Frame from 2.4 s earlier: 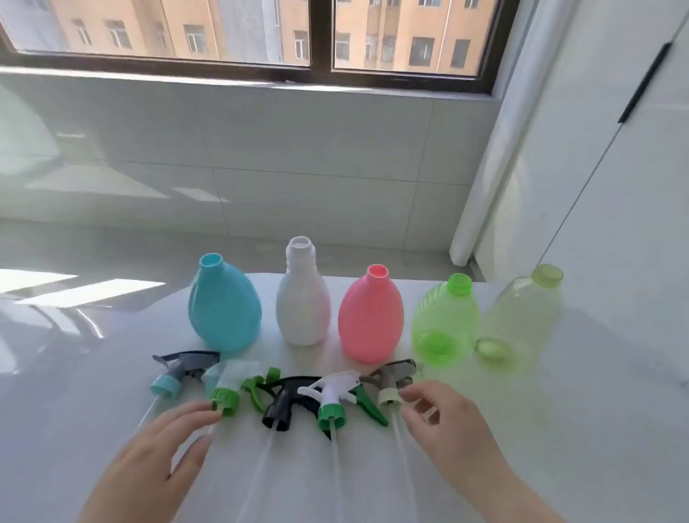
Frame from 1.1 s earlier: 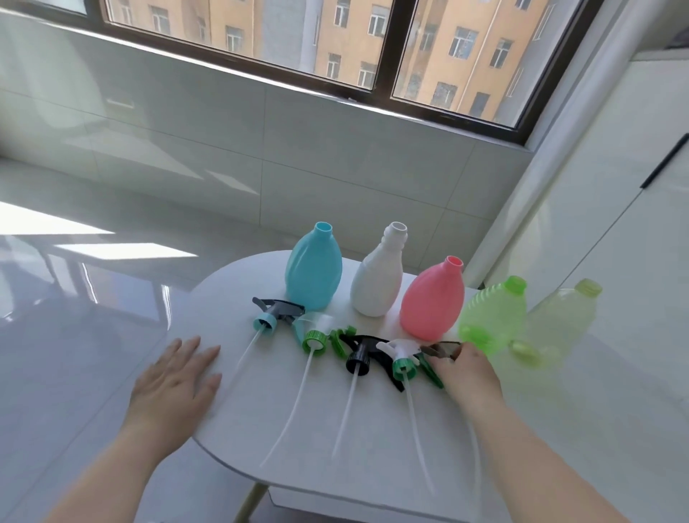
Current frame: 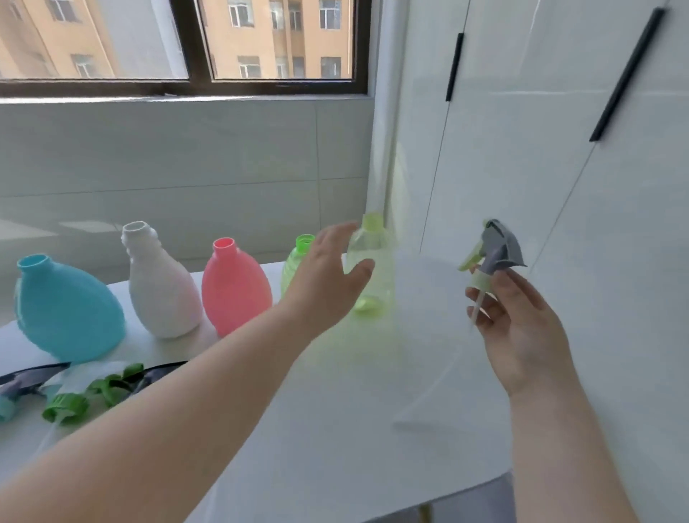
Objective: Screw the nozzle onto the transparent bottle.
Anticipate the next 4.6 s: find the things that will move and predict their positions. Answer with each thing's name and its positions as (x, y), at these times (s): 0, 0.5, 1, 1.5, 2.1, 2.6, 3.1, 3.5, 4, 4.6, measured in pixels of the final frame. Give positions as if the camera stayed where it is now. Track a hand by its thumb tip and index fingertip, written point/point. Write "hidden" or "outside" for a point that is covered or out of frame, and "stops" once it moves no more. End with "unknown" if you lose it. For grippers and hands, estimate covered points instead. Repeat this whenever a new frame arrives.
transparent pale yellow bottle: (372, 264) (379, 264) (305, 299) (226, 370) (233, 397) (302, 378) stops
grey and pale green spray nozzle: (494, 250) (512, 269) (495, 283) (519, 214) (483, 167) (322, 250) (296, 265) (299, 268) (301, 261) (312, 262)
left hand: (368, 254)/(358, 215) (400, 263)/(351, 218) (349, 322)/(314, 231) (258, 385)/(234, 309) (270, 420)/(247, 339) (326, 401)/(295, 327) (322, 396)/(284, 332) (317, 400)/(284, 334) (313, 405)/(286, 334) (301, 405)/(285, 333)
right hand: (491, 272)/(488, 267) (502, 284)/(502, 285) (483, 293)/(475, 287) (522, 202)/(497, 211) (461, 167)/(446, 180) (306, 303)/(298, 282) (283, 320)/(276, 294) (262, 323)/(294, 304) (284, 322)/(295, 293) (269, 326)/(286, 287)

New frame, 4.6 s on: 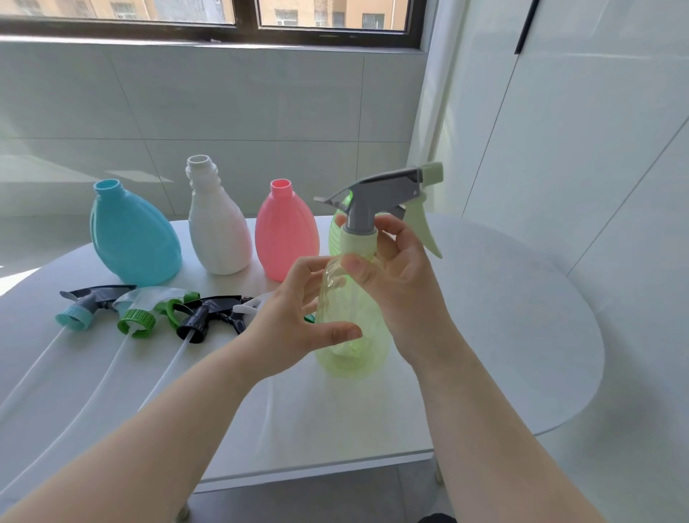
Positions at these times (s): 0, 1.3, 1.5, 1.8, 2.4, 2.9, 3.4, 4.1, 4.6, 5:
transparent pale yellow bottle: (351, 315) (351, 314) (352, 313) (354, 314) (352, 314) (356, 313) (353, 311) (356, 310) (365, 308) (359, 312)
grey and pale green spray nozzle: (382, 197) (381, 209) (375, 210) (372, 211) (350, 208) (360, 216) (353, 209) (350, 201) (356, 204) (360, 201)
left hand: (360, 336)/(345, 270) (366, 336)/(344, 269) (364, 336)/(345, 267) (366, 337)/(344, 271) (365, 332)/(343, 262) (369, 336)/(348, 262) (363, 331)/(348, 266) (378, 329)/(346, 269) (386, 324)/(345, 247) (372, 329)/(363, 255)
right hand: (336, 256)/(356, 219) (347, 255)/(351, 217) (348, 241)/(354, 222) (320, 241)/(333, 214) (324, 250)/(372, 230) (342, 249)/(335, 234) (336, 245)/(337, 222) (344, 248)/(356, 231) (350, 250)/(359, 231) (339, 248)/(367, 230)

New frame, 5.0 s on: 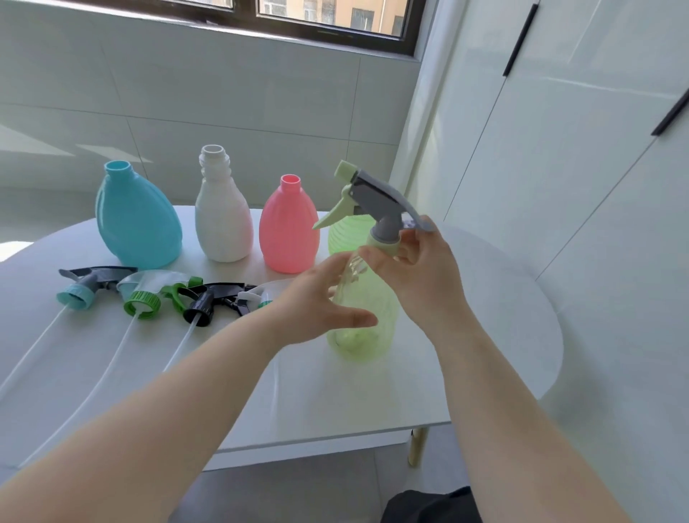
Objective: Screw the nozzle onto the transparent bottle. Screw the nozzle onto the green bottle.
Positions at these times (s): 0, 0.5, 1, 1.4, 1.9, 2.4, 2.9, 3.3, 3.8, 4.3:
transparent pale yellow bottle: (364, 303) (367, 305) (367, 308) (368, 307) (368, 307) (369, 308) (447, 249) (417, 228) (418, 228) (424, 221)
grey and pale green spray nozzle: (377, 205) (374, 206) (377, 206) (380, 203) (383, 202) (381, 205) (482, 161) (443, 153) stops
left hand: (376, 318)/(368, 252) (379, 321)/(367, 258) (379, 323)/(367, 257) (380, 324)/(368, 260) (382, 323)/(369, 259) (377, 342)/(360, 279) (382, 342)/(372, 299) (383, 357)/(374, 307) (384, 359)/(376, 311) (319, 322)/(333, 313)
right hand: (355, 245)/(381, 231) (368, 243)/(363, 227) (370, 245)/(363, 232) (359, 251)/(364, 227) (363, 249)/(367, 232) (369, 257)/(369, 233) (457, 196)/(466, 186) (424, 176)/(432, 168) (422, 185)/(445, 169) (382, 246)/(392, 233)

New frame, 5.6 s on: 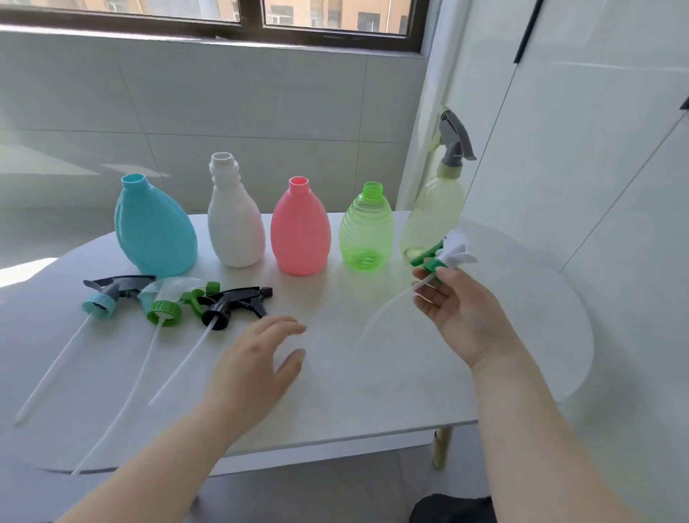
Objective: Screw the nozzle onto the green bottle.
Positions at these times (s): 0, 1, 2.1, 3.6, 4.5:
green ribbed bottle: (367, 230) (374, 227) (335, 314) (330, 318) (348, 313)
white and green spray nozzle: (448, 253) (504, 260) (573, 199) (341, 235) (357, 231)
left hand: (301, 339)/(307, 314) (400, 229)/(356, 183) (357, 334)/(333, 261) (347, 335)/(325, 265) (358, 342)/(336, 260)
right hand: (432, 265)/(425, 260) (480, 268)/(478, 255) (542, 196)/(537, 188) (312, 277)/(330, 248) (331, 275)/(332, 252)

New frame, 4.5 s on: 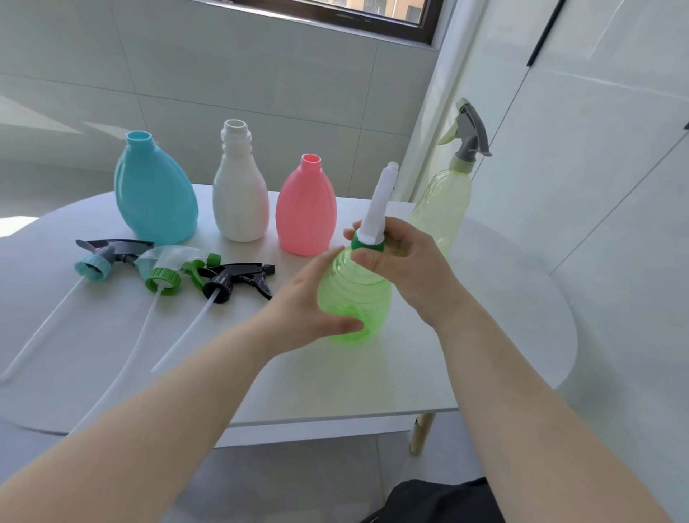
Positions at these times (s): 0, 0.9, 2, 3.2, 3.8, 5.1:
green ribbed bottle: (354, 294) (349, 296) (354, 295) (357, 295) (364, 289) (377, 226)
white and green spray nozzle: (376, 212) (384, 215) (384, 214) (383, 214) (390, 206) (396, 154)
left hand: (362, 324)/(345, 242) (367, 329)/(346, 252) (370, 327)/(348, 252) (373, 335)/(340, 264) (334, 334)/(324, 290) (336, 331)/(330, 297)
right hand: (345, 254)/(351, 231) (351, 249)/(353, 230) (359, 249)/(364, 232) (357, 254)/(366, 231) (368, 238)/(378, 221) (383, 187)/(397, 164)

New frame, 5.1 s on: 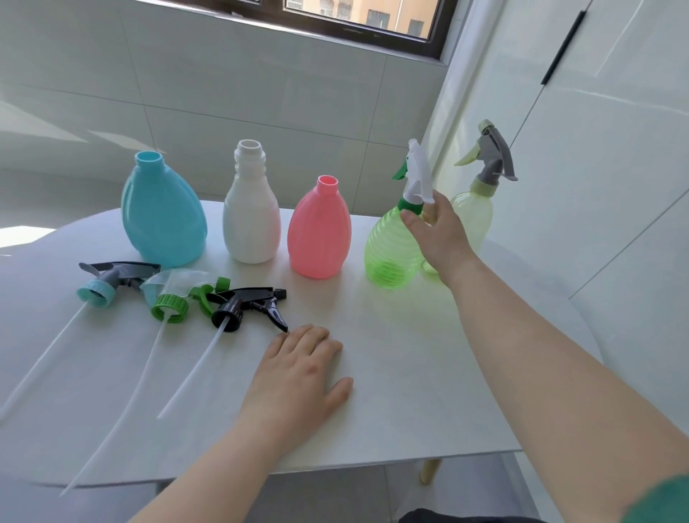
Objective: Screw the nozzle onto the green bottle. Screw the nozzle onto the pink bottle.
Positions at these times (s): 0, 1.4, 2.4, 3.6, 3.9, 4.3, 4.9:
pink bottle: (319, 230) (319, 230) (319, 230) (326, 233) (329, 259) (301, 336) (300, 335)
black spray nozzle: (245, 305) (231, 300) (422, 294) (447, 297) (461, 286) (496, 282) (436, 140)
left hand: (353, 364)/(345, 326) (147, 360)/(169, 340) (261, 364)/(280, 336) (348, 236)/(309, 187) (348, 273)/(315, 208) (323, 358)/(287, 281) (317, 357)/(286, 277)
right hand: (401, 210)/(415, 186) (208, 297)/(246, 306) (412, 301)/(402, 297) (434, 305)/(431, 305) (447, 299)/(442, 293) (480, 291)/(476, 289) (410, 173)/(409, 165)

